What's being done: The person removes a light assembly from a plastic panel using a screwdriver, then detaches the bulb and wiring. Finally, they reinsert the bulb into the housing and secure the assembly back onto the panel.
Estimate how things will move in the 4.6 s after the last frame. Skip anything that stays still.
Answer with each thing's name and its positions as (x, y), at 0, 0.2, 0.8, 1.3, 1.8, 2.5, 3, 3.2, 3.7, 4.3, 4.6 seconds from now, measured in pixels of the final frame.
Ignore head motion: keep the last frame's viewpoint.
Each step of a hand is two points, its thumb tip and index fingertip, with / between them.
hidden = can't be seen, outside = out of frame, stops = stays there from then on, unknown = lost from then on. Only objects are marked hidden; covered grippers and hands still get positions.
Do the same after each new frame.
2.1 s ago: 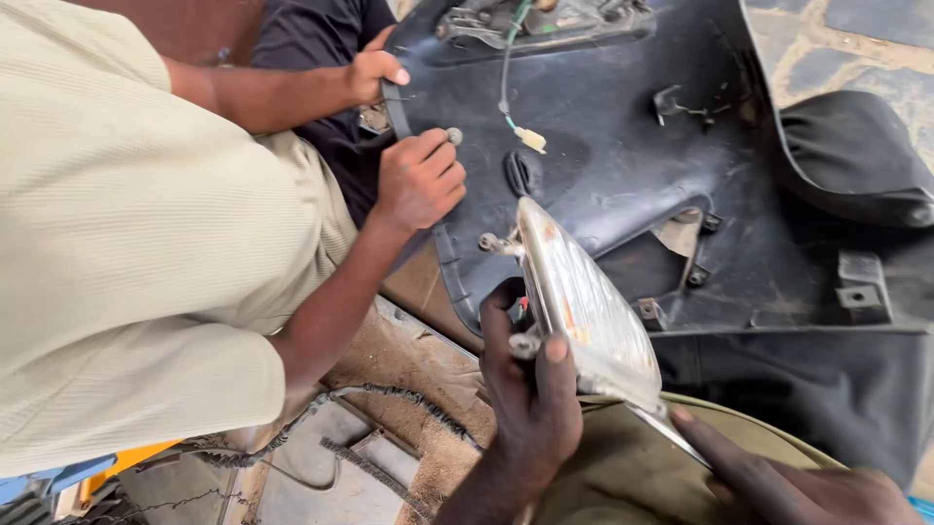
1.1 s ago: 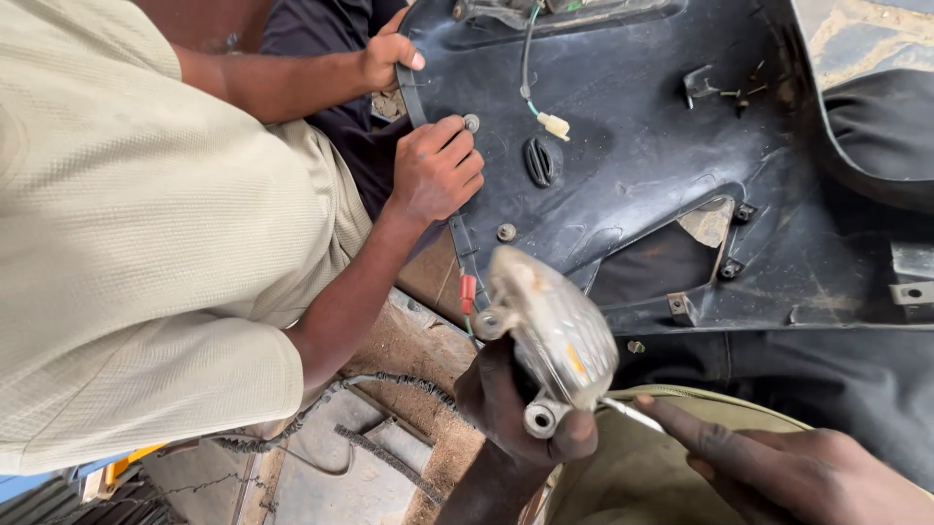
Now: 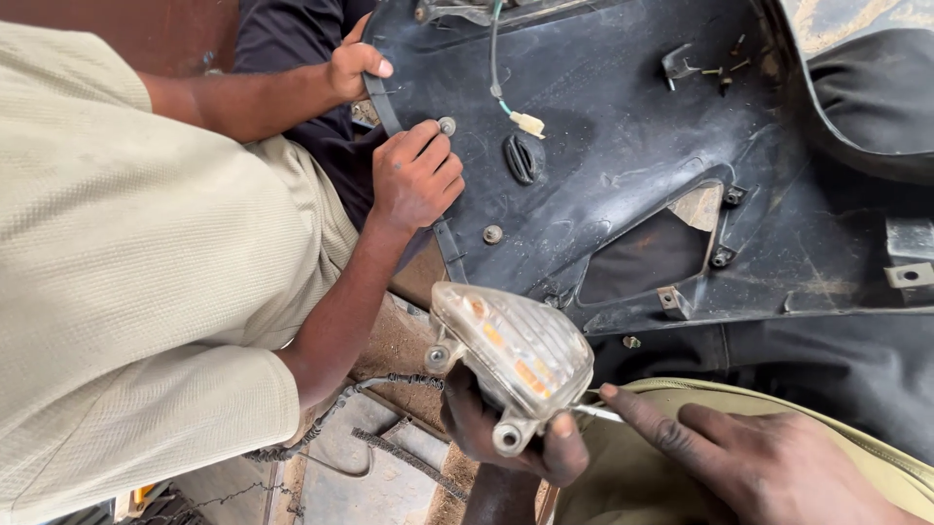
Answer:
clear turn signal light assembly: (511, 354) (521, 370) (504, 371) (498, 376) (499, 395) (535, 381) (528, 375) (531, 372) (530, 364) (529, 350) (522, 348)
metal screwdriver: (601, 414) (609, 432) (573, 413) (591, 412) (626, 412) (601, 413) (576, 392) (587, 397) (742, 413) (557, 366) (554, 366)
left hand: (561, 412)/(467, 332) (565, 430)/(483, 357) (454, 147)/(465, 138) (424, 147)/(424, 141) (438, 385)/(434, 412) (494, 339)/(498, 403) (502, 351)/(496, 387) (500, 350)/(495, 379) (490, 341)/(485, 353) (527, 346)/(529, 349) (527, 364)/(519, 349)
right hand: (705, 483)/(642, 395) (707, 482)/(644, 417) (679, 475)/(597, 397) (685, 454)/(612, 408) (716, 470)/(654, 399) (694, 463)/(623, 400) (619, 440)/(571, 409) (635, 410)/(587, 381) (626, 387)/(581, 355) (622, 414)/(596, 360) (605, 398)/(572, 362)

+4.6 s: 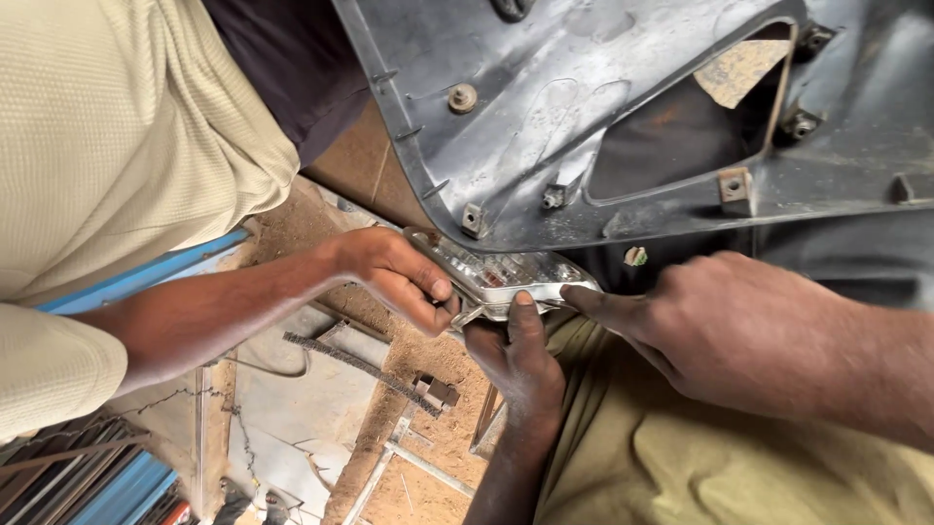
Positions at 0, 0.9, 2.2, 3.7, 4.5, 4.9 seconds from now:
clear turn signal light assembly: (511, 279) (512, 278) (514, 297) (514, 285) (492, 358) (564, 409)
metal screwdriver: (558, 305) (556, 299) (585, 324) (579, 306) (674, 335) (675, 332)
left hand: (519, 300)/(506, 280) (514, 301)/(493, 280) (507, 327)/(485, 307) (524, 314)/(496, 281) (473, 385)/(472, 306) (584, 451)/(581, 387)
right hand: (629, 346)/(581, 298) (639, 392)/(590, 292) (670, 375)/(603, 309) (650, 350)/(613, 309) (748, 376)/(700, 307) (714, 382)/(678, 297)

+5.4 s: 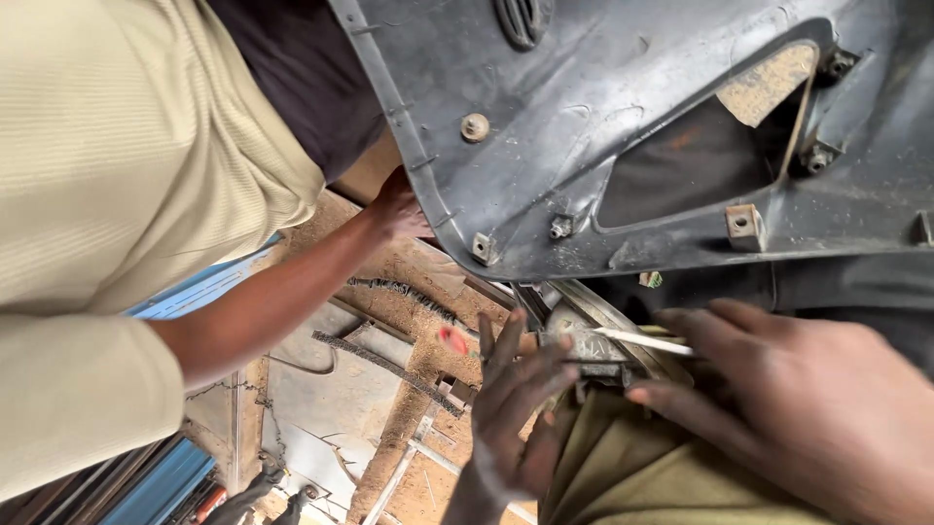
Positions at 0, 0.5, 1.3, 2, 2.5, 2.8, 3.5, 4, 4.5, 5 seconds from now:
clear turn signal light assembly: (587, 338) (529, 366) (589, 362) (586, 349) (585, 338) (576, 332) (561, 332) (544, 333) (548, 320) (559, 311)
metal screwdriver: (649, 343) (628, 348) (634, 404) (646, 411) (615, 414) (621, 406) (652, 317) (638, 317) (624, 310) (624, 311)
left hand: (541, 409)/(575, 374) (417, 386)/(421, 317) (561, 393)/(504, 336) (584, 392)/(560, 412) (578, 375)/(568, 401) (569, 368)/(567, 387) (520, 355)/(528, 359) (472, 334)/(484, 328) (509, 332)/(514, 310) (564, 348)/(537, 285)
right hand: (663, 382)/(678, 319) (637, 374)/(618, 319) (736, 505)/(684, 408) (703, 489)/(657, 414) (704, 489)/(651, 421) (707, 465)/(662, 406) (686, 379)/(660, 345) (677, 357)/(667, 338) (659, 347)/(651, 328) (636, 334)/(627, 323)

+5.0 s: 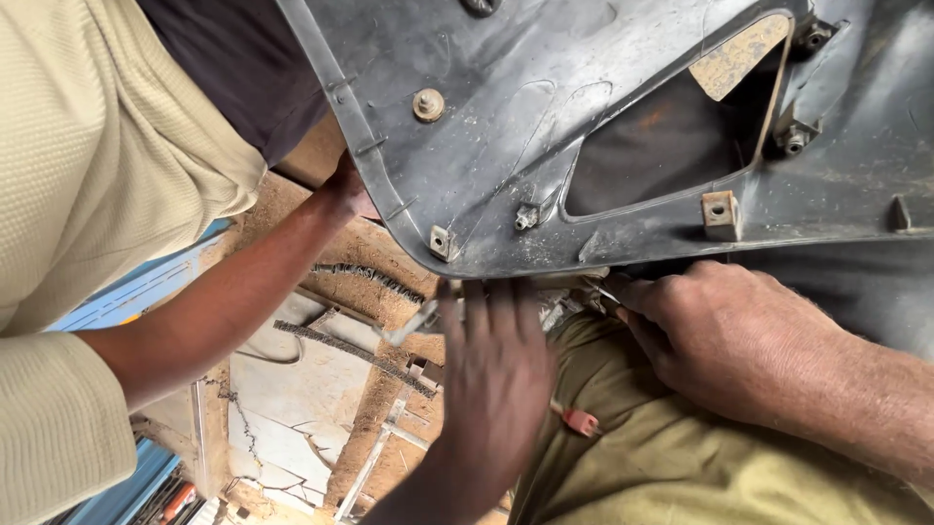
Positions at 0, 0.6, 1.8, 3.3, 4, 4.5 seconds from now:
clear turn signal light assembly: (543, 299) (572, 357) (556, 170) (677, 76) (637, 75) (639, 77)
metal screwdriver: (613, 298) (650, 370) (748, 241) (744, 221) (725, 205) (715, 193)
left hand: (550, 338)/(517, 274) (606, 367)/(549, 306) (607, 203)/(503, 96) (805, 117)/(643, 42) (741, 120)/(643, 72) (706, 108)/(652, 72)
right hand: (627, 324)/(616, 309) (732, 439)/(689, 362) (792, 323)/(793, 220) (820, 280)/(791, 192) (778, 278)/(748, 184) (759, 263)/(728, 170)

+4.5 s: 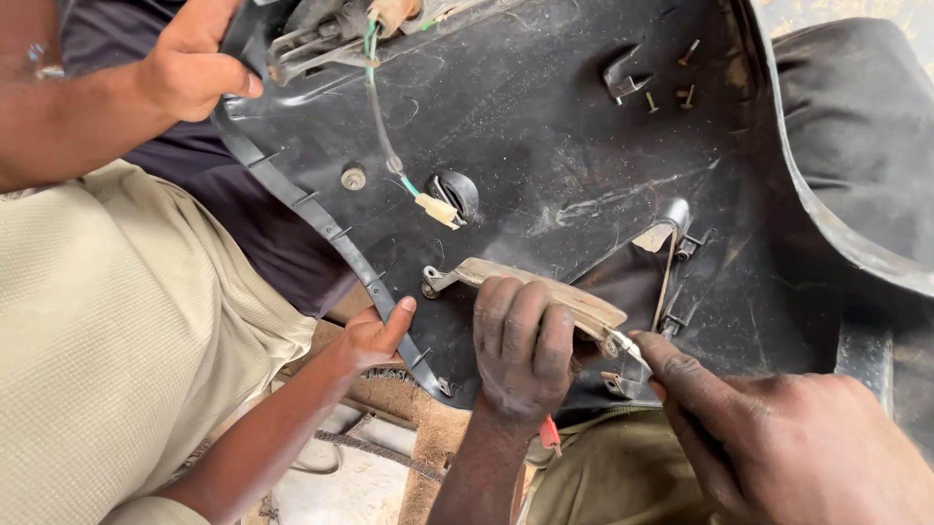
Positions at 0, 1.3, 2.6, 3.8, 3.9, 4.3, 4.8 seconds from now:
clear turn signal light assembly: (552, 302) (571, 512) (513, 504) (530, 452) stops
metal screwdriver: (633, 354) hidden (624, 496) (623, 454) (620, 453) (610, 466) (603, 456)
left hand: (601, 319)/(557, 304) (474, 498)/(506, 431) (467, 470)/(445, 399) (527, 449)/(455, 394) (527, 450)/(454, 395) (535, 456)/(459, 406) (540, 453)/(456, 423)
right hand: (668, 415)/(642, 335) outside/(595, 406) outside/(627, 470) (668, 518)/(636, 454) (672, 517)/(637, 451) (646, 522)/(622, 480) outside/(618, 454)

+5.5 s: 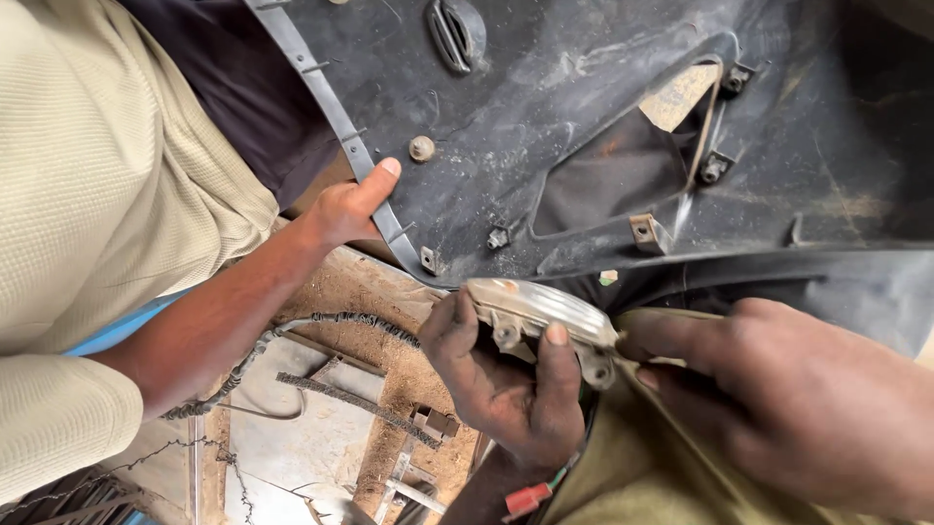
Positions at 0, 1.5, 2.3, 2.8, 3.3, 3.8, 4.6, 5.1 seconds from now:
clear turn signal light assembly: (540, 321) (509, 317) (503, 301) (469, 330) (482, 346) (540, 437) (545, 385) (566, 452)
metal screwdriver: (630, 363) (876, 448) (811, 441) (665, 350) outside outside hidden hidden
left hand: (552, 335)/(471, 290) (373, 300)/(361, 252) (373, 357)/(355, 270) (307, 329)/(339, 230) (349, 408)/(356, 273) outside/(540, 388) (342, 515)/(539, 340) (369, 468)/(565, 358)
right hand: (644, 391)/(607, 348) (667, 320)/(672, 333) (672, 334)/(642, 307) (700, 402)/(676, 344) (687, 404)/(753, 307) (664, 401)/(667, 347) (666, 398)/(703, 365) (661, 466)/(725, 390)

